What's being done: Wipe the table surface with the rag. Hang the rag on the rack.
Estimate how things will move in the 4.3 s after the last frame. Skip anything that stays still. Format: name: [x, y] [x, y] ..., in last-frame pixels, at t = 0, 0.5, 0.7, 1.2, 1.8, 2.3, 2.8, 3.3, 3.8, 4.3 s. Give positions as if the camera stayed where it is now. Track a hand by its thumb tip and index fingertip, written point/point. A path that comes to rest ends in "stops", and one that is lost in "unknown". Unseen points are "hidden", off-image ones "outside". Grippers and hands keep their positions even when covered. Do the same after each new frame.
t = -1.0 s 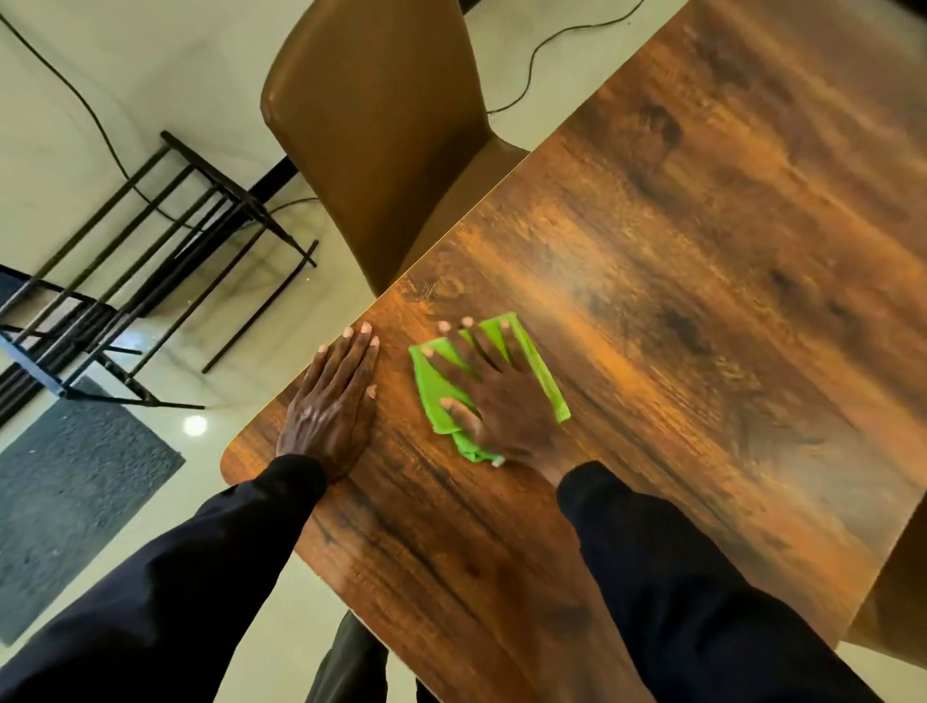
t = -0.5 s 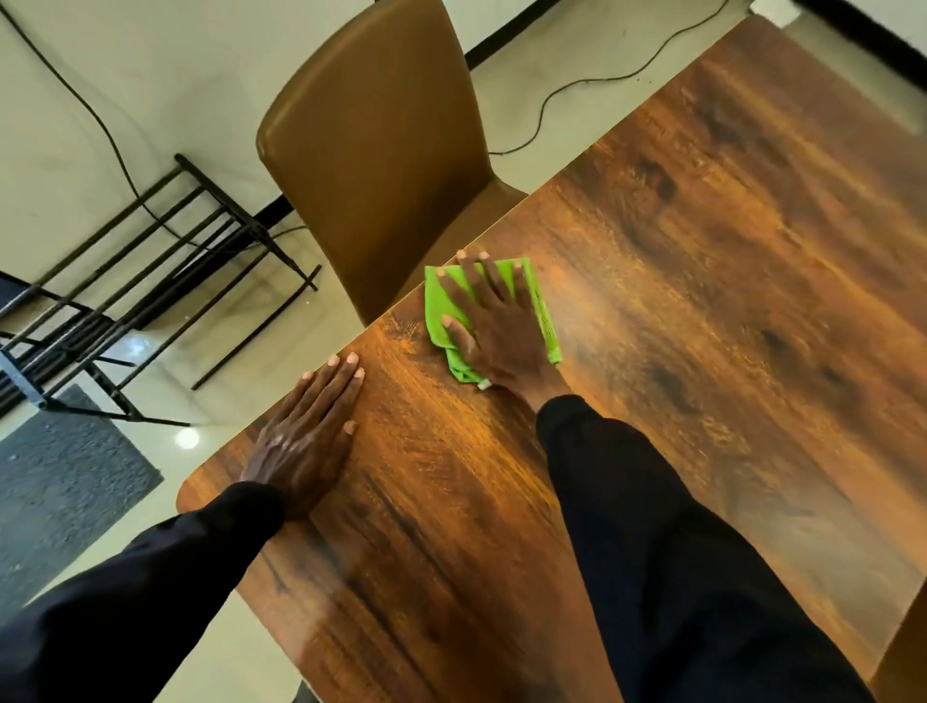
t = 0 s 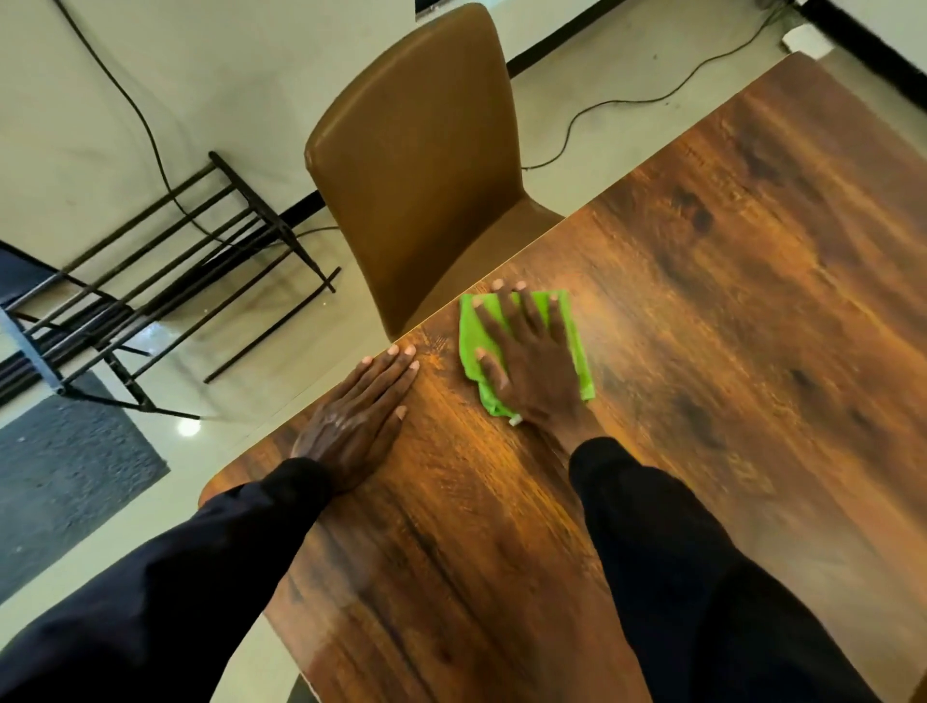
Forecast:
green folded rag: [524, 352] [433, 424] [484, 489] [462, 525] [429, 455] [278, 272] [150, 183] [203, 218] [213, 239] [206, 232]
left hand: [401, 408]/[411, 365] [310, 477]/[303, 420] [306, 489]/[295, 425] [297, 506]/[298, 438] [295, 467]/[281, 416] [64, 271]/[91, 285] [28, 232]/[45, 238] [83, 231]/[97, 243] [98, 243]/[109, 253] [86, 238]/[97, 247]
right hand: [479, 352]/[482, 305] [389, 442]/[387, 385] [440, 473]/[447, 416] [418, 509]/[429, 450] [456, 444]/[486, 424] [295, 265]/[310, 247] [173, 187]/[175, 166] [227, 199]/[222, 196] [241, 232]/[219, 211] [237, 224]/[213, 202]

